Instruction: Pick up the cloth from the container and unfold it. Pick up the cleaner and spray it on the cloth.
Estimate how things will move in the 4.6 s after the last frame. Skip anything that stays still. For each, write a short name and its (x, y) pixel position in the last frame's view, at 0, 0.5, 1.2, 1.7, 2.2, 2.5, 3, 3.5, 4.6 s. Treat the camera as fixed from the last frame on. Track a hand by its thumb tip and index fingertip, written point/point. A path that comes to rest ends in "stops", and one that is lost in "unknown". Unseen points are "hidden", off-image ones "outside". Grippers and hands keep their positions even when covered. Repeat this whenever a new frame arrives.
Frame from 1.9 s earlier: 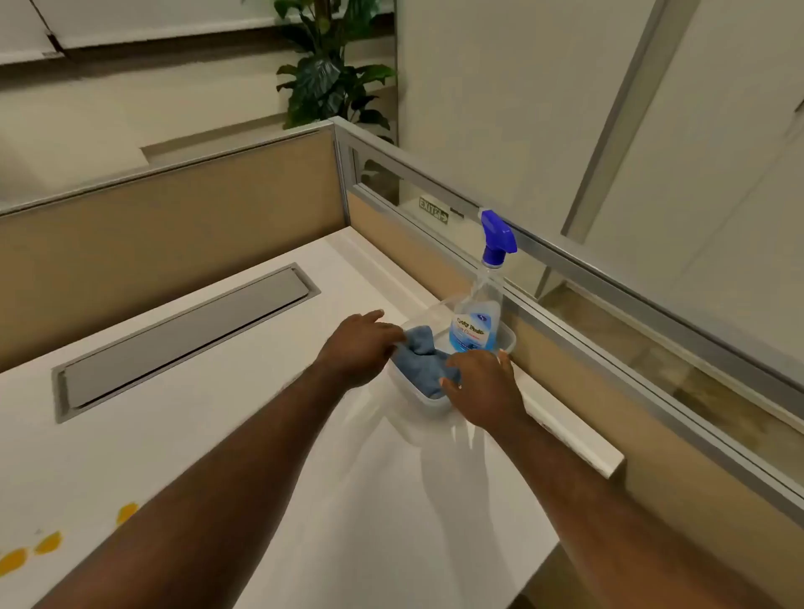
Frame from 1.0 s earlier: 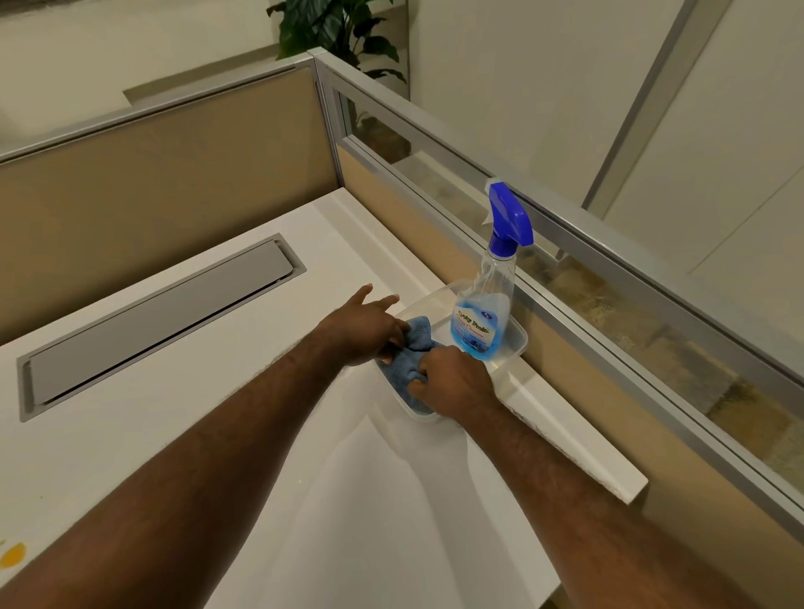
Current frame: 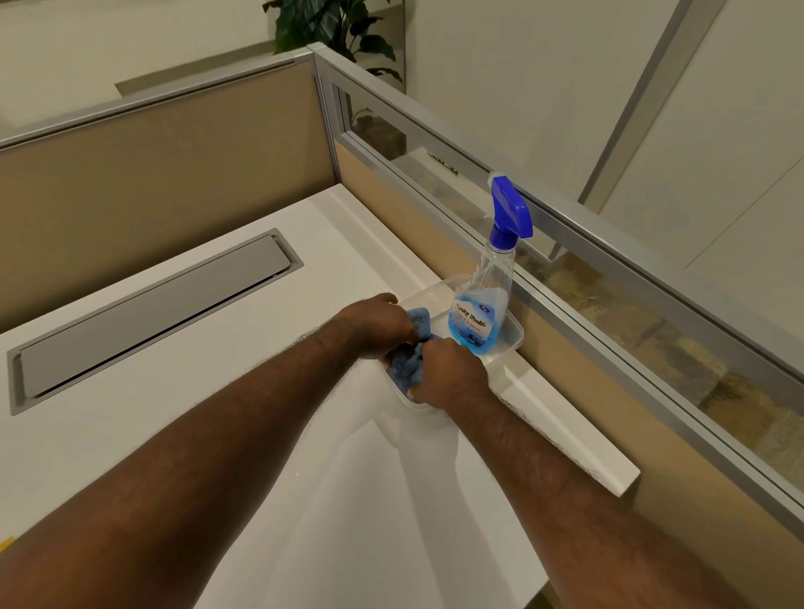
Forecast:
blue cloth: (407, 355) (395, 305) (247, 371) (203, 392) (168, 390) (147, 388) (106, 366) (90, 361) (113, 377)
spray bottle of blue cleaner: (486, 285) (486, 285) (486, 285) (486, 285) (485, 294) (480, 289) (375, 312) (246, 441) (267, 438)
left hand: (392, 354)/(408, 345) (372, 295)/(377, 271) (160, 342)/(175, 327) (132, 346)/(149, 347) (91, 345)/(119, 344) (39, 353)/(81, 349) outside/(30, 315) outside/(25, 308) outside/(31, 333)
right hand: (409, 380)/(425, 351) (405, 288)/(419, 266) (270, 294)/(265, 316) (482, 280)/(531, 275) (475, 221)/(498, 207) (487, 199)/(476, 213) (313, 225)/(309, 213) (89, 377)/(122, 345) (179, 359)/(201, 325)

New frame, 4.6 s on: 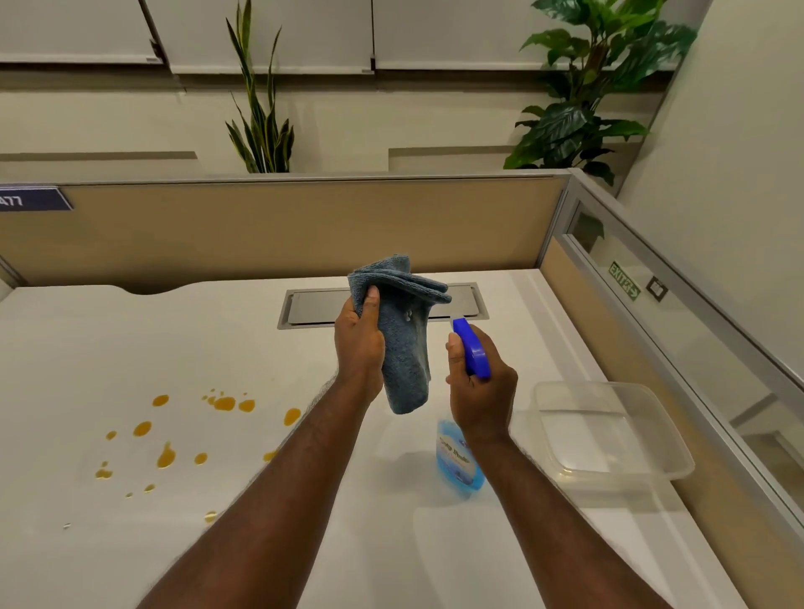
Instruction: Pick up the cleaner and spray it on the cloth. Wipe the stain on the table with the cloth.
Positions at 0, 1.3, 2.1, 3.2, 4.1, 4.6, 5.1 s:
blue cloth: (403, 331) (387, 345) (381, 370) (339, 589) (328, 518) (340, 507) (372, 480)
spray bottle of blue cleaner: (465, 421) (455, 435) (473, 423) stops
left hand: (371, 286)/(382, 288) (354, 302)/(365, 305) (348, 329)/(357, 330) (294, 510)/(324, 508) (105, 566)/(81, 505) (147, 583)/(135, 517) (191, 589)/(158, 515)
right hand: (459, 338)/(466, 325) (442, 353)/(452, 337) (482, 353)/(504, 344) (369, 512)/(348, 515) (338, 489)/(362, 491) (362, 467)/(382, 470) (330, 431)/(355, 433)

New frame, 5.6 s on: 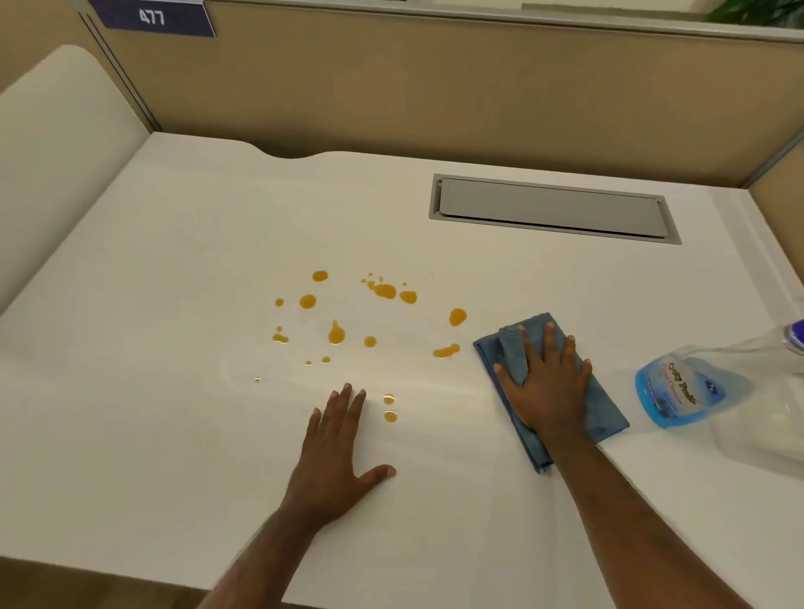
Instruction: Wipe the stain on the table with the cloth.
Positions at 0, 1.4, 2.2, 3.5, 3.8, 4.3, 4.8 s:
blue cloth: (549, 389) (453, 342) (488, 316) (301, 314) (393, 321) (304, 327) (417, 365)
left hand: (393, 464)/(355, 388) (392, 460)/(356, 389) (391, 460)/(353, 388) (222, 380)/(207, 330) (216, 380)/(211, 333) (205, 416)/(203, 353) (211, 431)/(200, 367)
right hand: (494, 368)/(525, 329) (415, 338)/(424, 304) (450, 294)/(469, 272) (265, 324)/(267, 289) (361, 313)/(378, 284) (268, 325)/(272, 294) (390, 361)/(406, 330)

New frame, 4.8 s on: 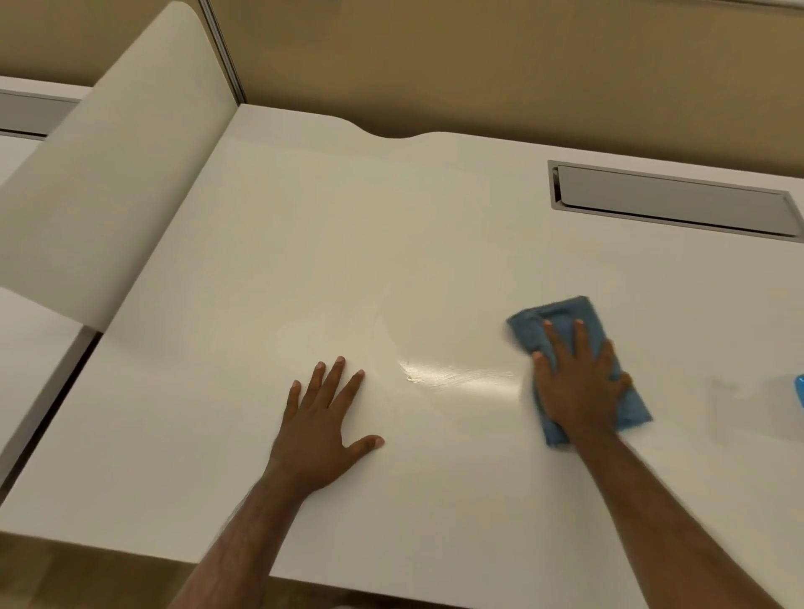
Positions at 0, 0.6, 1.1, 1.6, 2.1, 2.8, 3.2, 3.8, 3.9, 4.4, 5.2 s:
blue cloth: (578, 367) (520, 407) (424, 376) (639, 396) (693, 459) (411, 380) (353, 318) (345, 277) (354, 324) (380, 295) (670, 444)
left hand: (380, 433)/(357, 365) (379, 435)/(354, 373) (373, 448)/(328, 383) (413, 460)/(371, 391) (415, 461)/(372, 393) (378, 465)/(341, 396) (374, 466)/(342, 400) (370, 469)/(344, 397) (368, 482)/(345, 427) (366, 483)/(344, 427) (403, 462)/(376, 386)
right hand: (547, 362)/(560, 329) (469, 390)/(486, 352) (385, 394)/(393, 350) (604, 390)/(621, 358) (653, 441)/(676, 413) (371, 390)/(373, 351) (332, 313)/(326, 297) (335, 306)/(310, 285) (335, 345)/(313, 325) (347, 308)/(355, 271) (653, 419)/(664, 418)

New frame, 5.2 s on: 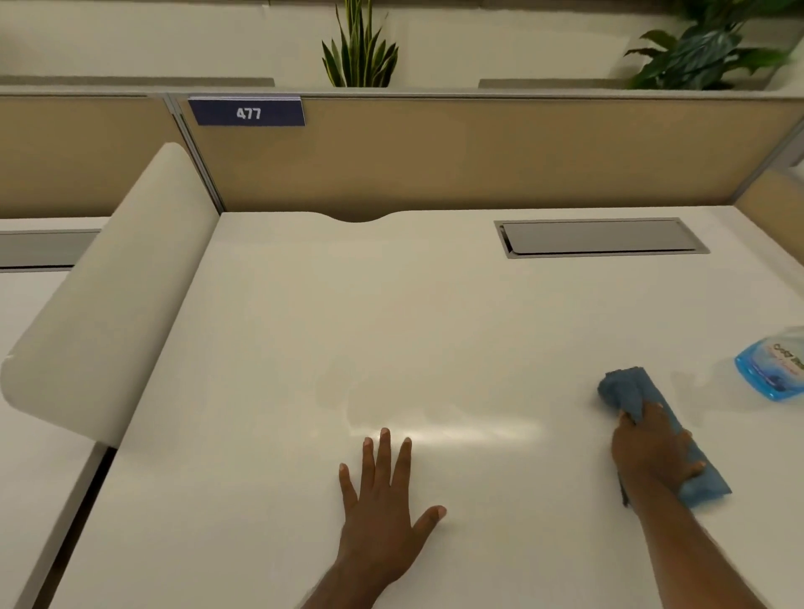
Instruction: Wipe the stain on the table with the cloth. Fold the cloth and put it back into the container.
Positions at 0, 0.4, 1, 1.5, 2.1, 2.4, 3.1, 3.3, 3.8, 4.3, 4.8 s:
blue cloth: (660, 434) (730, 413) (770, 473) outside outside outside outside outside outside outside outside
left hand: (445, 502)/(405, 436) (566, 450)/(528, 386) (722, 433)/(720, 412) (746, 403)/(771, 381) outside outside outside outside outside outside outside
right hand: (640, 416)/(648, 413) (760, 401)/(741, 381) outside/(729, 427) outside outside outside outside outside outside outside outside

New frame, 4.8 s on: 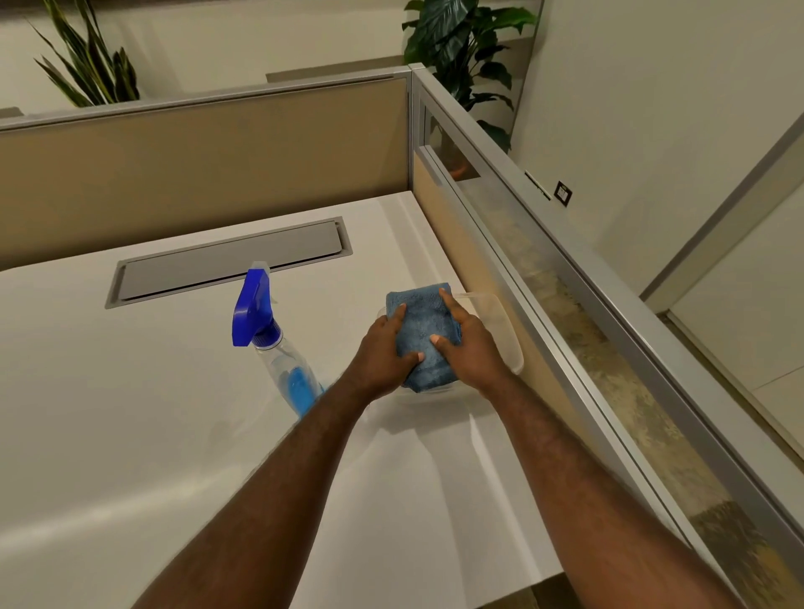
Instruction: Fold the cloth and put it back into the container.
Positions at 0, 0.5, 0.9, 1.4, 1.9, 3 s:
blue cloth: (423, 335) (423, 338) (420, 341) (416, 336) (398, 355) (403, 355)
spray bottle of blue cleaner: (284, 365) (284, 365) (284, 365) (284, 365) (284, 365) (454, 271)
left hand: (422, 353)/(399, 303) (428, 372)/(420, 333) (421, 358)/(407, 330) (411, 365)/(402, 318) (401, 408)/(389, 377) (345, 451)/(298, 393)
right hand: (432, 338)/(441, 293) (426, 349)/(425, 333) (420, 352)/(422, 334) (413, 370)/(415, 362) (383, 319)/(390, 311) (426, 285)/(470, 259)

